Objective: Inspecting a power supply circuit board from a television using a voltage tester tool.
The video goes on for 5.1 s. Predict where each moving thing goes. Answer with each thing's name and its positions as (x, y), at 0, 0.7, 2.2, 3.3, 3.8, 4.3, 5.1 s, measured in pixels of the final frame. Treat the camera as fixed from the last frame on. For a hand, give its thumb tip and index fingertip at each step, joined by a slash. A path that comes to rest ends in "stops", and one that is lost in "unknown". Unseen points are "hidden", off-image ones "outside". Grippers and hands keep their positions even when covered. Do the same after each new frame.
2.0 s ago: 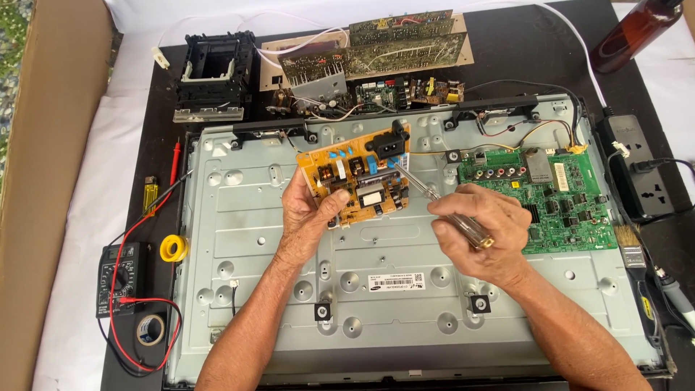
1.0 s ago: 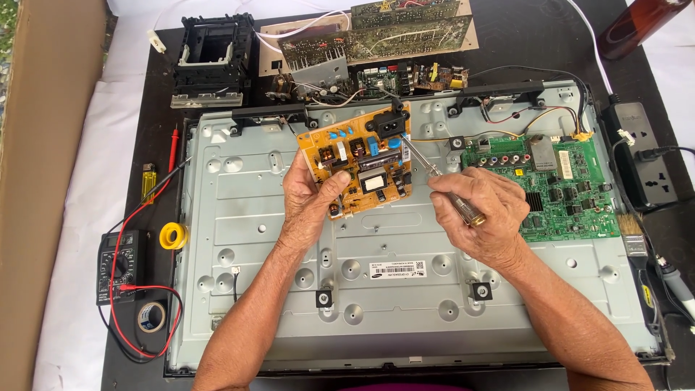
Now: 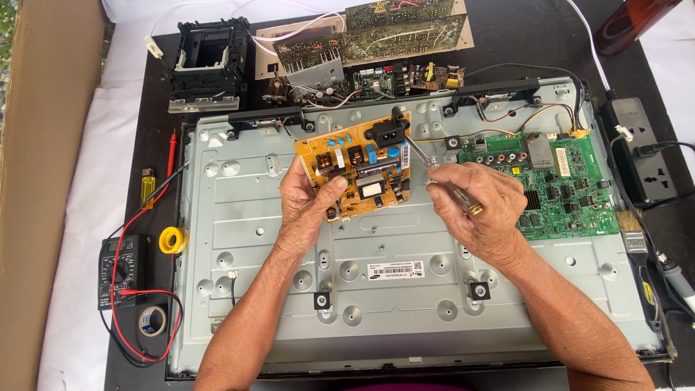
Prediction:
clear-handled voltage tester screwdriver: (441, 176) (452, 189) (439, 188) (418, 200) (422, 200) (428, 192) (429, 203)
left hand: (349, 178)/(331, 148) (330, 162)/(319, 133) stops
right hand: (430, 180)/(434, 173) (445, 203)/(445, 192) (430, 198)/(433, 185) (417, 208)/(406, 199) (419, 210)/(411, 197) (421, 201)/(417, 189) (421, 209)/(418, 198)

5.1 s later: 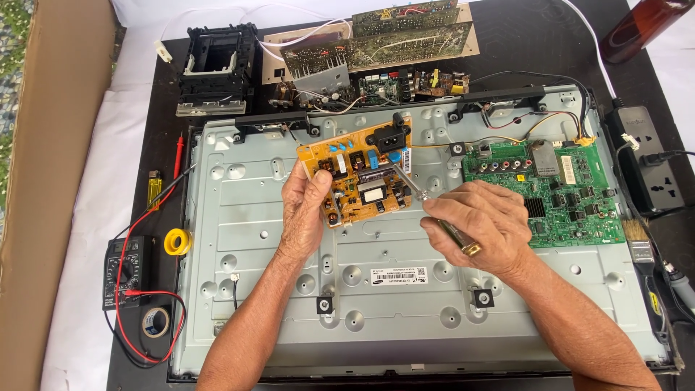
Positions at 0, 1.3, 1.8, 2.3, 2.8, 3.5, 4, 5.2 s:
clear-handled voltage tester screwdriver: (433, 210) (418, 214) (408, 209) (407, 214) (406, 212) (407, 204) (409, 206) (402, 217)
right hand: (425, 216)/(423, 205) (412, 223)/(405, 212) (403, 220)/(394, 209) (402, 224)/(393, 211) (401, 224)/(392, 212) (403, 216)/(397, 203) (403, 219)/(397, 207) (396, 229)/(388, 214)

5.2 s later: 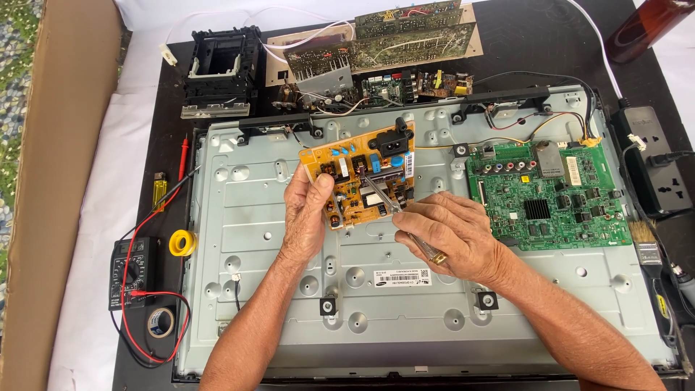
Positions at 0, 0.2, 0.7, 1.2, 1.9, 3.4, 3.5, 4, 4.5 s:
clear-handled voltage tester screwdriver: (404, 219) (395, 221) (388, 224) (387, 223) (405, 198) (411, 206) (409, 208) (408, 213) (392, 223)
right hand: (399, 231)/(391, 217) (393, 235)/(382, 223) (384, 239)/(374, 229) (385, 236)/(373, 225) (405, 214)/(403, 198) (408, 221)/(404, 205) (405, 223)/(401, 209) (403, 228)/(399, 211) (391, 239)/(381, 228)

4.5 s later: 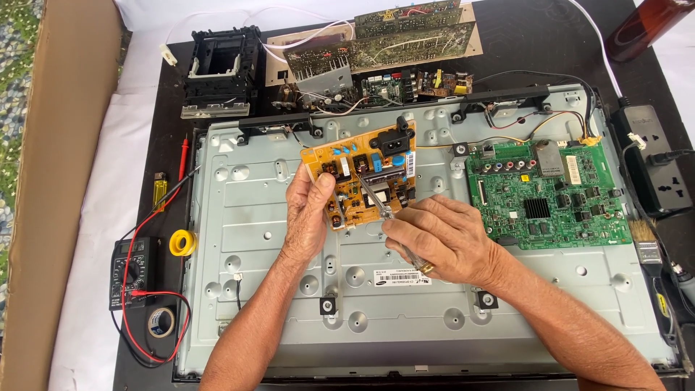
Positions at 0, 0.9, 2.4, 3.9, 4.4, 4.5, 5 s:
orange power supply circuit board: (362, 174) (363, 176) (364, 177) (351, 169) (355, 172) (353, 170) (347, 170)
clear-handled voltage tester screwdriver: (392, 222) (385, 223) (426, 189) (442, 191) (438, 177) (434, 176) (434, 193)
left hand: (333, 175)/(329, 144) (334, 176)/(330, 147) (336, 175)/(333, 146) (299, 167)/(298, 147) (291, 158)/(309, 144) (287, 159)/(308, 144) (286, 172)/(303, 150)
right hand: (390, 238)/(381, 227) (384, 244)/(370, 230) (430, 197)/(434, 182) (439, 200)/(442, 188) (441, 187)/(438, 172) (438, 188)/(435, 174) (446, 193)/(434, 193)

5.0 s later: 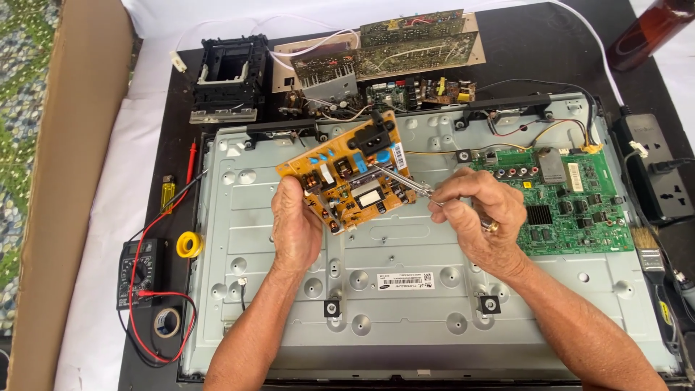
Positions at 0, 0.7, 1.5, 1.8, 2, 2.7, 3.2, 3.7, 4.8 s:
orange power supply circuit board: (350, 175) (348, 185) (341, 183) (339, 189) (345, 198) (356, 211) (362, 212) (361, 210) (364, 202)
clear-handled voltage tester screwdriver: (434, 198) (428, 226) (466, 221) (503, 203) (496, 184) (439, 191) (422, 196) (412, 177) (414, 166)
left hand: (290, 176)/(307, 155) (294, 198)/(314, 182) (278, 194)/(310, 176) (283, 199)/(315, 179) (284, 200)/(326, 189) (301, 209)/(342, 198) (314, 214)/(353, 201) (315, 208)/(352, 199) (311, 203)/(345, 195)
right hand: (446, 198)/(435, 198) (421, 239)/(425, 233) (479, 229)/(475, 223) (516, 222)/(513, 200) (506, 186)/(496, 168) (431, 203)/(427, 188) (409, 206)/(409, 193) (386, 188)/(386, 177) (411, 161)/(414, 185)

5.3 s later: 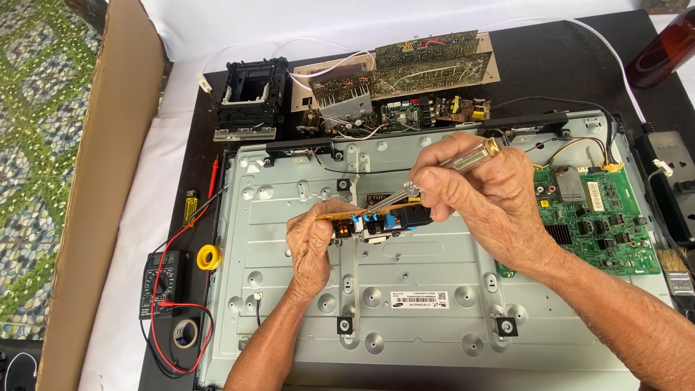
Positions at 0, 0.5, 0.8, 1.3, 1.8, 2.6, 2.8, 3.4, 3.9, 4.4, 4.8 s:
clear-handled voltage tester screwdriver: (425, 182) (423, 183) (416, 180) (405, 166) (408, 160) (375, 167) (376, 162) (398, 157) (390, 161) (394, 156) (393, 154)
left hand: (322, 222)/(355, 211) (320, 219)/(353, 210) (319, 220)/(353, 209) (318, 217)/(350, 208) (316, 216)/(347, 207) (313, 221)/(345, 207) (315, 220)/(345, 206) (316, 214)/(349, 208) (315, 213)/(346, 208) stops
right hand: (425, 174)/(426, 210) (415, 178)/(429, 204) (400, 180)/(396, 180) (395, 168)/(392, 168) (399, 147)/(406, 185) (349, 162)/(353, 165) (353, 154)/(356, 169) (375, 151)/(375, 156) (367, 157)/(376, 163) (374, 146)/(405, 181) (373, 144)/(404, 181)

